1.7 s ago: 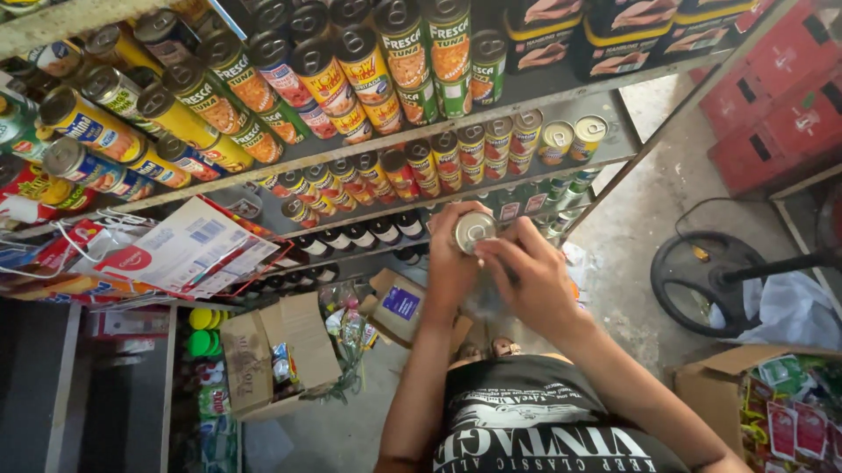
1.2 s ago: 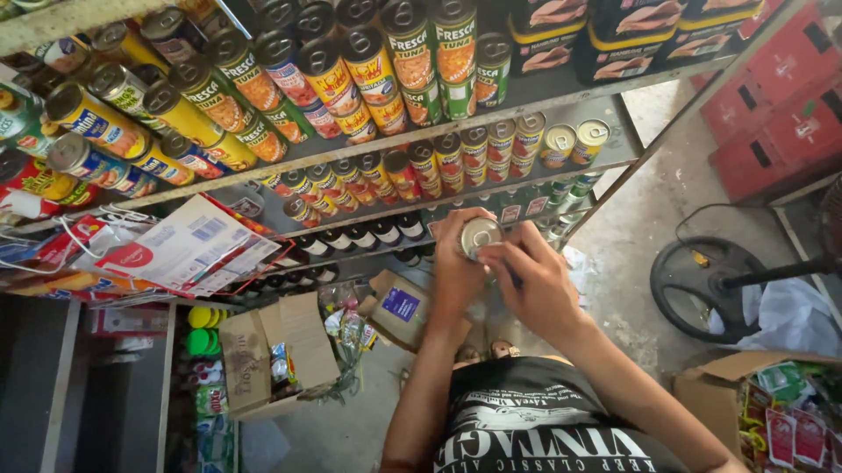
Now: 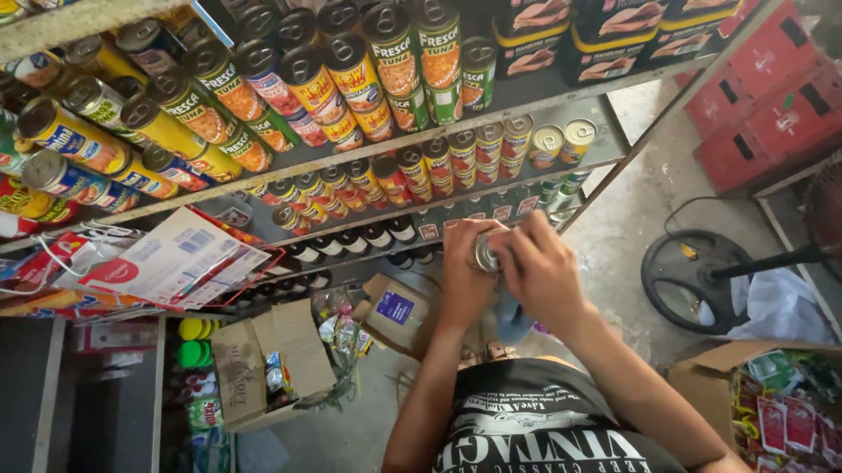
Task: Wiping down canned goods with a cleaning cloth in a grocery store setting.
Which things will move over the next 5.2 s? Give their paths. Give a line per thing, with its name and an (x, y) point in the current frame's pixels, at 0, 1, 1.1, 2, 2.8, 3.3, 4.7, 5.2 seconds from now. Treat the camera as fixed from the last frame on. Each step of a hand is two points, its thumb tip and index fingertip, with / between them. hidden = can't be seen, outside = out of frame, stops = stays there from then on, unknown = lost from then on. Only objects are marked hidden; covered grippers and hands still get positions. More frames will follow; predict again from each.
green Fresca tuna can: (488, 251) (479, 244) (482, 242) (510, 268) (493, 242) (486, 249) (572, 231) (568, 212)
blue cleaning cloth: (510, 310) (527, 318) (528, 305) (534, 309) (517, 289) (514, 265) (605, 301) (636, 293)
left hand: (499, 253)/(496, 228) (446, 243)/(472, 207) (446, 226)/(458, 195) (485, 230)/(515, 218) (464, 220)/(469, 193) (463, 216)/(471, 201) (541, 201)/(572, 181) (528, 189)/(562, 183)
right hand: (499, 248)/(496, 239) (519, 280)/(517, 268) (507, 286)/(503, 272) (521, 239)/(521, 226) (505, 228)/(506, 217) (497, 226)/(496, 214) (609, 245)/(607, 240) (636, 239)/(631, 231)

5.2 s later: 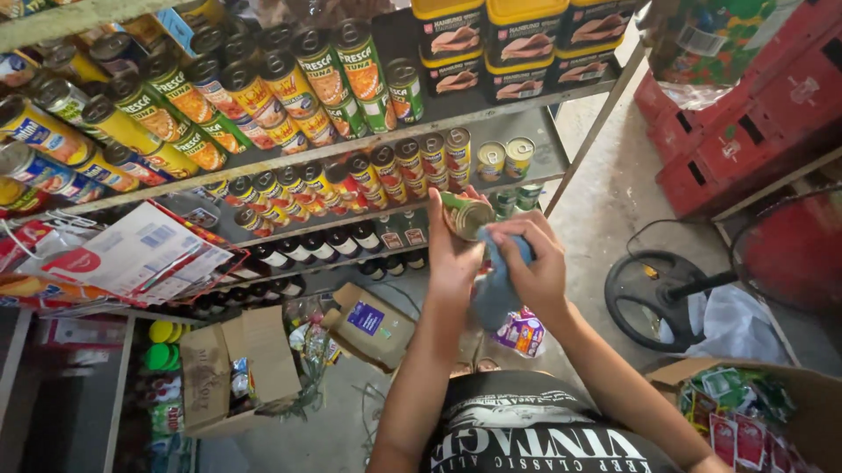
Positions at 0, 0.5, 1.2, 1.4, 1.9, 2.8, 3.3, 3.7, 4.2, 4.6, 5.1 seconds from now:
green Fresca tuna can: (466, 215) (466, 228) (469, 233) (463, 224) (466, 226) (501, 156) outside outside outside outside outside
blue cleaning cloth: (499, 282) (497, 295) (497, 306) (465, 288) (480, 303) (528, 275) (557, 147) (575, 69) (560, 88) (556, 84) (561, 96)
left hand: (428, 194)/(460, 189) (437, 202)/(465, 203) (487, 233)/(483, 207) (477, 229)/(472, 201) (484, 234)/(476, 201) (489, 174)/(485, 123) outside outside outside outside outside
right hand: (498, 234)/(493, 227) (484, 234)/(482, 223) (476, 234)/(474, 221) (470, 251)/(467, 238) (478, 243)/(473, 230) (514, 205)/(534, 160) outside outside outside outside outside

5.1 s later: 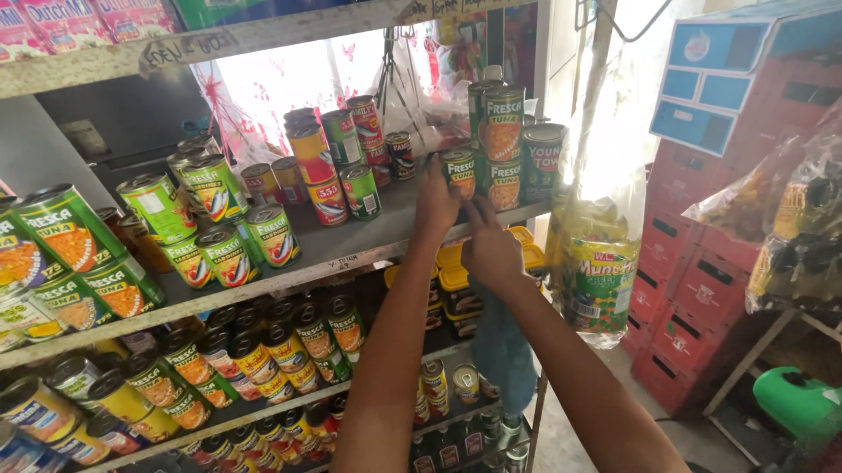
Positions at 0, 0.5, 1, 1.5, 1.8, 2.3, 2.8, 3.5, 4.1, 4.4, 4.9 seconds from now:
green Fresca tuna can with purple stripe: (374, 352) (374, 352) (374, 352) (374, 352) (374, 352) (378, 347) (420, 377) (467, 454) (467, 457) (460, 459) (438, 472)
blue cleaning cloth: (504, 344) (485, 337) (438, 426) (461, 444) (427, 434) (431, 426) (456, 460) outside outside outside outside
left hand: (455, 188)/(433, 154) (431, 215)/(414, 172) (387, 325)/(386, 300) (396, 385)/(370, 352) (399, 377)/(381, 349) (401, 378)/(383, 351) (423, 384)/(422, 365) (456, 438)/(468, 411) (453, 444)/(474, 423) (460, 459)/(478, 431) outside/(441, 430)
right hand: (471, 244)/(469, 199) (455, 228)/(446, 194) (414, 300)/(399, 290) (400, 355)/(397, 327) (387, 357)/(391, 315) (390, 353)/(396, 320) (442, 389)/(443, 367) (514, 466)/(519, 453) outside (470, 462)/(481, 450) (495, 438)/(494, 438)

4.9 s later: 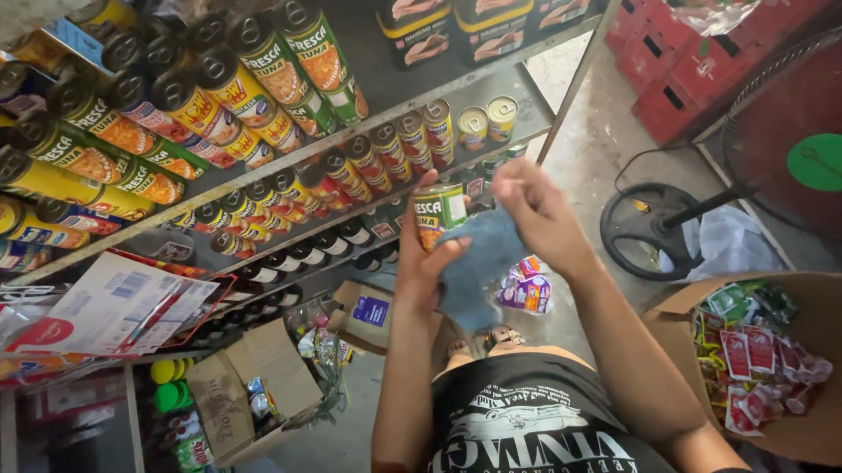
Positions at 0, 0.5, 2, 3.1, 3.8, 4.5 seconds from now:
green Fresca tuna can with purple stripe: (441, 218) (437, 240) (468, 229) (458, 238) (467, 251) (472, 250)
blue cleaning cloth: (476, 267) (504, 287) (489, 240) (500, 241) (501, 257) (510, 266)
left hand: (465, 244)/(433, 175) (465, 260)/(426, 182) (450, 216)/(465, 195) (440, 210)/(454, 192) (450, 225)/(455, 193) (495, 252)/(462, 215)
right hand: (502, 182)/(499, 182) (542, 232)/(516, 228) (465, 229)/(472, 185) (449, 227)/(465, 150) (449, 249)/(465, 199) (475, 243)/(465, 222)

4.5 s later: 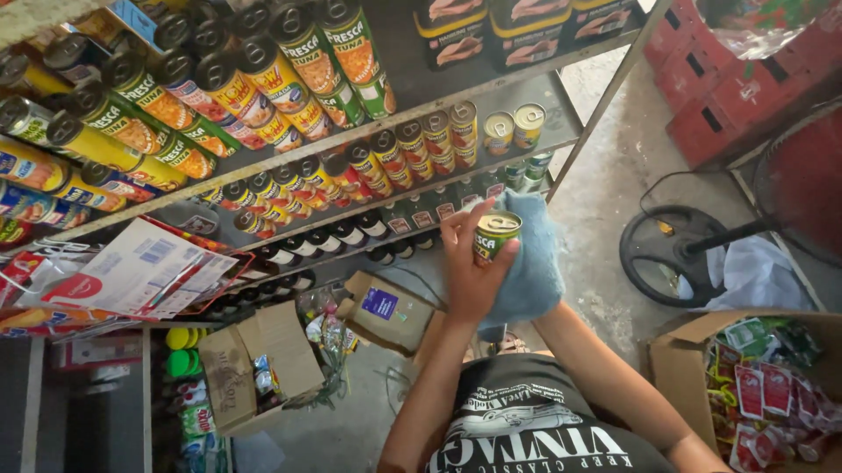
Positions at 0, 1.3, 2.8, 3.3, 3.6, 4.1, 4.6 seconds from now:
green Fresca tuna can with purple stripe: (495, 238) (530, 254) (559, 235) (551, 219) (525, 225) (519, 232) (538, 236)
blue cleaning cloth: (529, 263) (571, 258) (617, 253) (584, 252) (562, 286) (590, 267) (565, 270)
left hand: (517, 244)/(488, 204) (498, 215)/(526, 199) (545, 205)/(540, 171) (549, 207)/(542, 173) (485, 201)/(497, 171) (481, 207)/(499, 176) (497, 213)/(515, 184)
right hand: (497, 236)/(489, 215) (520, 251)/(548, 195) (577, 232)/(577, 190) (573, 204)/(577, 176) (568, 244)/(575, 234) (653, 188)/(610, 207) (605, 215)/(576, 223)

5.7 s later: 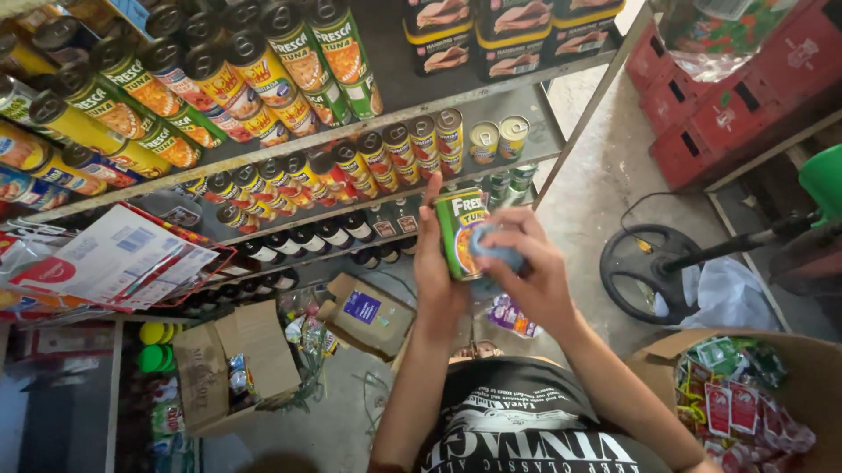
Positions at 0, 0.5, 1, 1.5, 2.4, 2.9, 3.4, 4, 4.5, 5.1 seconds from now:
blue cleaning cloth: (497, 258) (487, 289) (504, 279) (496, 289) (476, 262) (470, 263) (475, 271) (489, 272) stops
left hand: (418, 210)/(438, 176) (454, 233)/(457, 194) (451, 210)/(467, 186) (444, 212)/(465, 189) (436, 212)/(448, 184) (430, 205)/(443, 180) (436, 209)/(447, 186) (447, 208)/(467, 180) (441, 215)/(459, 189) (439, 214)/(459, 188)
right hand: (484, 261)/(487, 242) (491, 211)/(487, 194) (489, 228)/(477, 202) (491, 223)/(483, 202) (483, 272)/(469, 255) (485, 269)/(472, 254) (481, 268)/(471, 253) (499, 272)/(485, 255) (498, 275)/(479, 258) (495, 264)/(479, 245)

